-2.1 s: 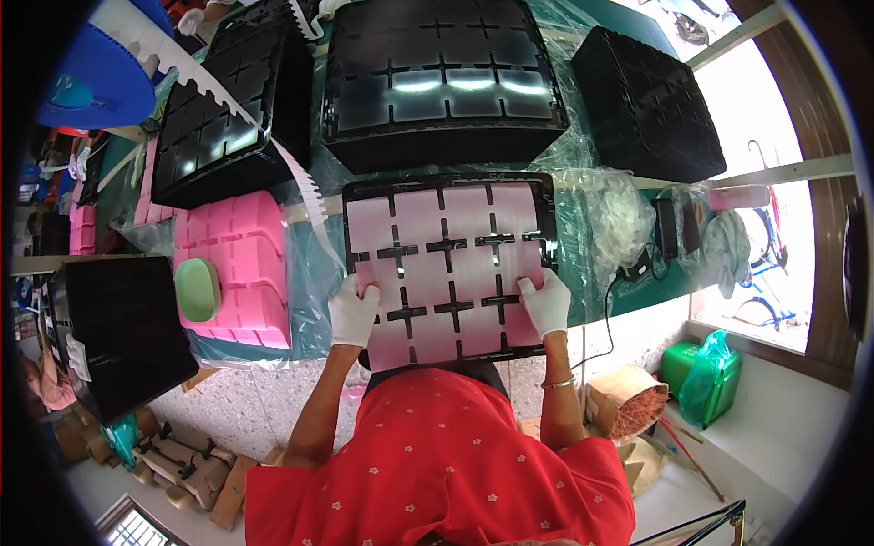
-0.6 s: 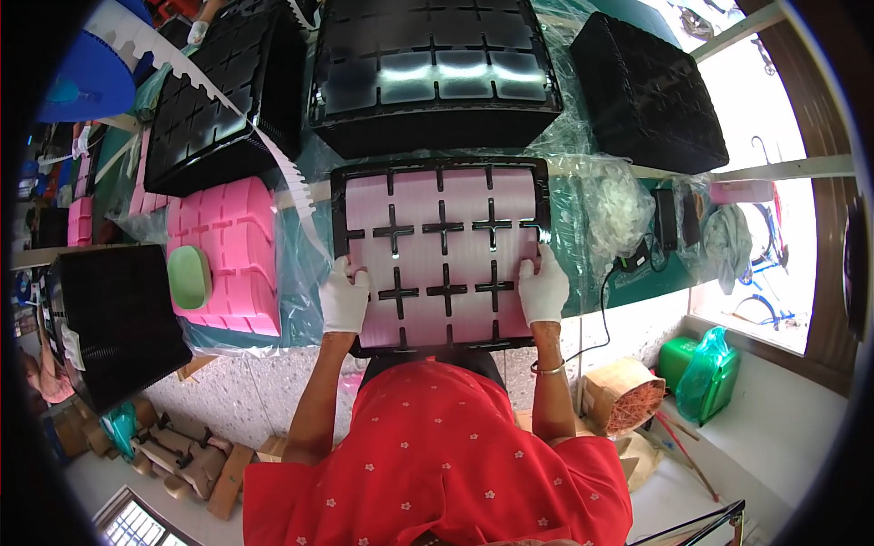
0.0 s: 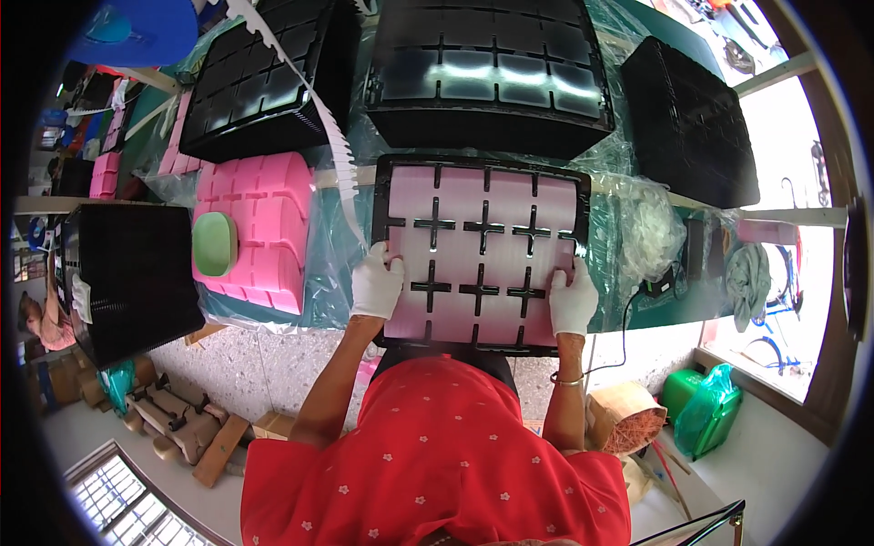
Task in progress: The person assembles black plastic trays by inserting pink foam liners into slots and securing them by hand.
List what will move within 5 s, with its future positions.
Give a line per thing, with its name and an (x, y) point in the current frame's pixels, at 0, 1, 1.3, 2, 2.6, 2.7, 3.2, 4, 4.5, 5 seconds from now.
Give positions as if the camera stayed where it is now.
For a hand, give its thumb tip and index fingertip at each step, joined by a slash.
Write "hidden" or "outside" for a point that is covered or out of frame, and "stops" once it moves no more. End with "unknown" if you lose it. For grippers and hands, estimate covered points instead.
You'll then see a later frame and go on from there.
left hand: (393, 258)/(384, 245) (391, 256)/(383, 245) (390, 255)/(382, 243) (389, 255)/(382, 243) (371, 270)/(354, 247) (353, 270)/(336, 244) (353, 300)/(359, 275) (414, 341)/(417, 331) (411, 350)/(413, 321) (417, 282)/(409, 241)
right hand: (560, 271)/(572, 258) (557, 267)/(570, 253) (559, 269)/(570, 257) (557, 266)/(567, 254) (583, 271)/(599, 260) (588, 277)/(600, 265) (577, 329)/(584, 312) (554, 343)/(562, 322) (517, 354)/(528, 325) (539, 278)/(562, 250)

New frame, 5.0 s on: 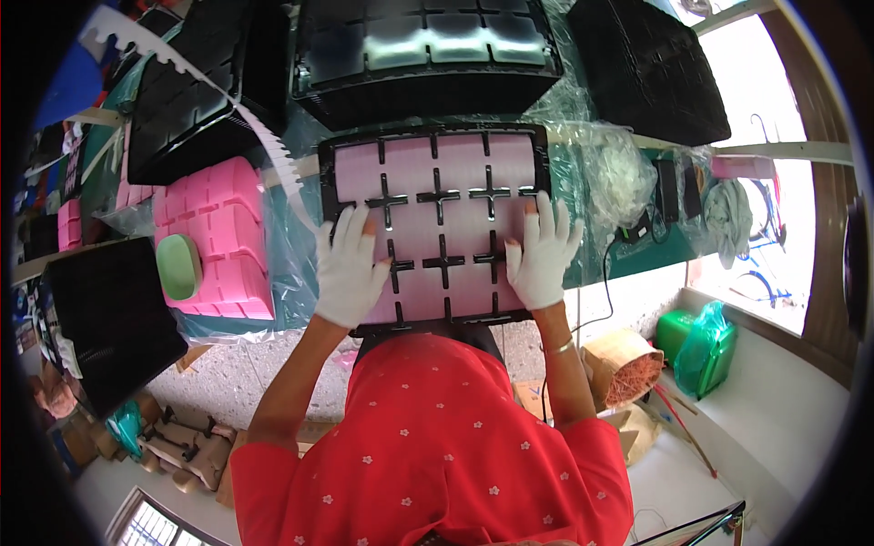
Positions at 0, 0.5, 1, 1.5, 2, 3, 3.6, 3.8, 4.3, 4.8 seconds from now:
left hand: (384, 264)/(369, 222) (397, 210)/(358, 174) (409, 297)/(385, 249) (389, 345)/(383, 308) (398, 321)/(383, 276) (405, 296)/(379, 228) (370, 234)/(339, 197) (353, 261)/(329, 236) (342, 257)/(329, 253) (335, 248)/(323, 224)
right hand: (511, 240)/(531, 208) (498, 189)/(519, 155) (492, 274)/(508, 234) (504, 329)/(512, 294) (496, 296)/(510, 255) (498, 251)/(524, 207) (531, 198)/(547, 177) (552, 237)/(559, 230) (543, 241)/(552, 239) (575, 215)/(569, 198)

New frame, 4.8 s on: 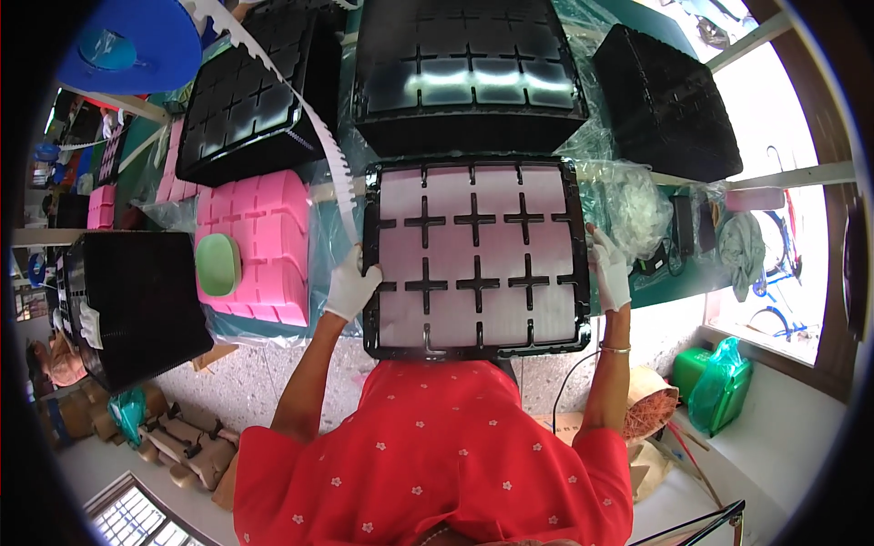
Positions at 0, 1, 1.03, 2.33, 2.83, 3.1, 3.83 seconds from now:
black plastic tray with pink foam liner: (477, 255) (560, 72) (552, 70) (468, 51) stops
white adhesive tab strip: (332, 153) (332, 153) (332, 153) (332, 153) (348, 144) (358, 162) (365, 165)
left hand: (374, 266)/(363, 243) (419, 85)/(409, 75) (436, 78)/(413, 64) (417, 203)/(428, 180) (358, 204)/(353, 195) (377, 212)/(389, 210) (400, 208)/(405, 200)
right hand: (595, 247)/(590, 232) (657, 142)/(650, 139) (652, 136)/(646, 135) (563, 153)/(561, 144) (408, 241)/(404, 231) (401, 239)/(408, 219) (467, 241)/(475, 241)

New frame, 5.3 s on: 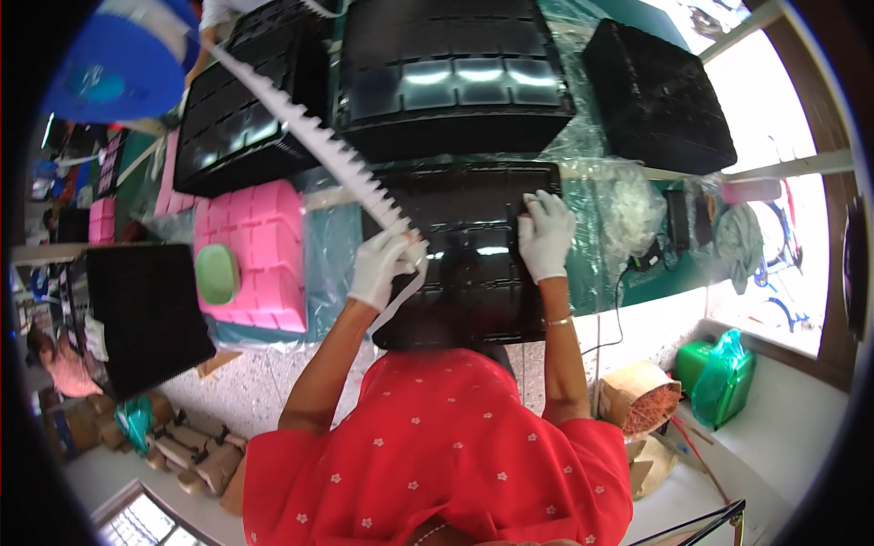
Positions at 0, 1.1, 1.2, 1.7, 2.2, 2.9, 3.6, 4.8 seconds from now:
white adhesive tab strip: (355, 177) (450, 156) (455, 161) (418, 159) (413, 151) (408, 151) (423, 150) (412, 134)
left hand: (405, 235)/(413, 231) (482, 194)/(481, 183) (486, 188)/(485, 180) (475, 201)/(487, 192) (504, 186)/(495, 184) (505, 191)/(500, 189) (518, 203)/(500, 190) (489, 200)/(492, 197)
right hand: (524, 217)/(529, 200) (620, 217)/(641, 204) (543, 241)/(560, 212) (514, 234)/(519, 208) (530, 216)/(532, 211) (533, 218)/(529, 204) (534, 228)/(535, 223) (517, 264)/(523, 231)

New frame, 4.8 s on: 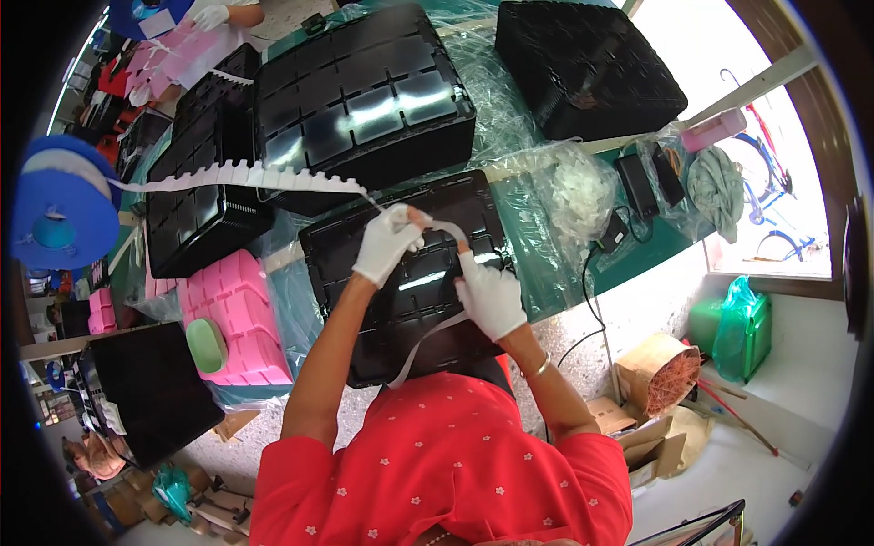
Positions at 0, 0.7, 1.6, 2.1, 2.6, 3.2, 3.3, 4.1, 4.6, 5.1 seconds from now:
white adhesive tab strip: (328, 184) (191, 339) (206, 305) (217, 315) (213, 318) (201, 326) (203, 325) (226, 320) (265, 320) (277, 317)
small white adhesive tab: hidden hidden hidden (351, 247) (347, 247) (333, 252) stops
small white adhesive tab: hidden hidden hidden hidden hidden hidden hidden (346, 341) (370, 355) (370, 359)
left hand: (417, 226)/(421, 222) (319, 314)/(312, 303) (301, 312)/(309, 299) (293, 337)/(299, 324) (294, 335)/(300, 320) (299, 322)/(308, 314) (302, 321)/(309, 314) (301, 333)/(309, 328) (320, 372)/(320, 372) (356, 376)/(370, 370)
right hand: (466, 280)/(463, 247) (337, 321)/(336, 310) (325, 314)/(318, 314) (359, 244)/(363, 239) (357, 241)/(360, 227) (318, 322)/(316, 308) (321, 323)/(317, 309) (369, 333)/(366, 329) (388, 350)/(389, 346) (387, 349)/(386, 339)

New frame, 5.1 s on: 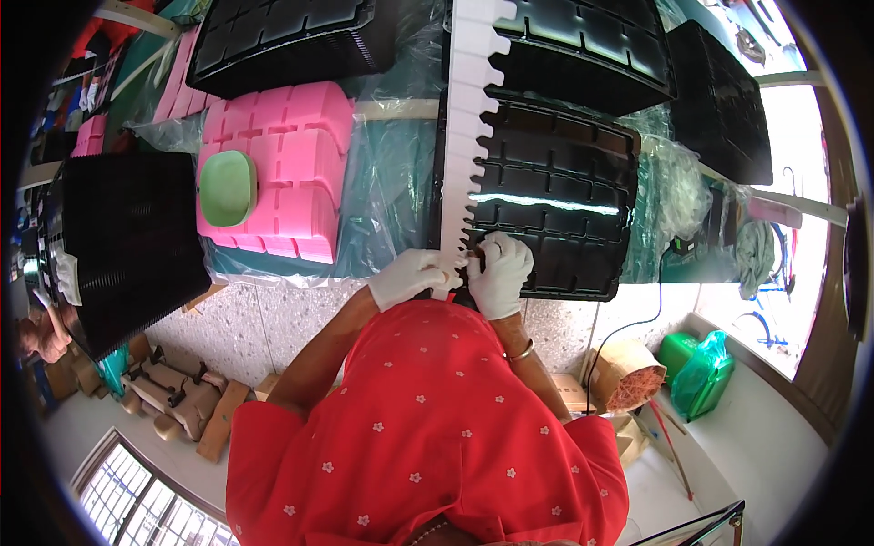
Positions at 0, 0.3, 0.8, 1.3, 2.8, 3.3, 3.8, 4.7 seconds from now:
white adhesive tab strip: (460, 171) (455, 180) (465, 165) (546, 167) (421, 74) stops
small white adhesive tab: hidden hidden hidden (521, 249) (589, 265) (582, 264) hidden hidden
left hand: (441, 277)/(453, 274) (445, 266)/(454, 269) (465, 236)/(477, 226) (510, 234)/(510, 236) (350, 142)/(334, 121) (556, 292)/(571, 283) (583, 259)/(580, 259) (554, 295)/(568, 276)
right hand: (475, 256)/(482, 244) (471, 279)/(469, 253) (491, 256)/(497, 241) (522, 261)/(531, 260) (587, 286)/(599, 270) (590, 275)/(595, 265) (592, 283)/(597, 276) (585, 270)/(590, 264)

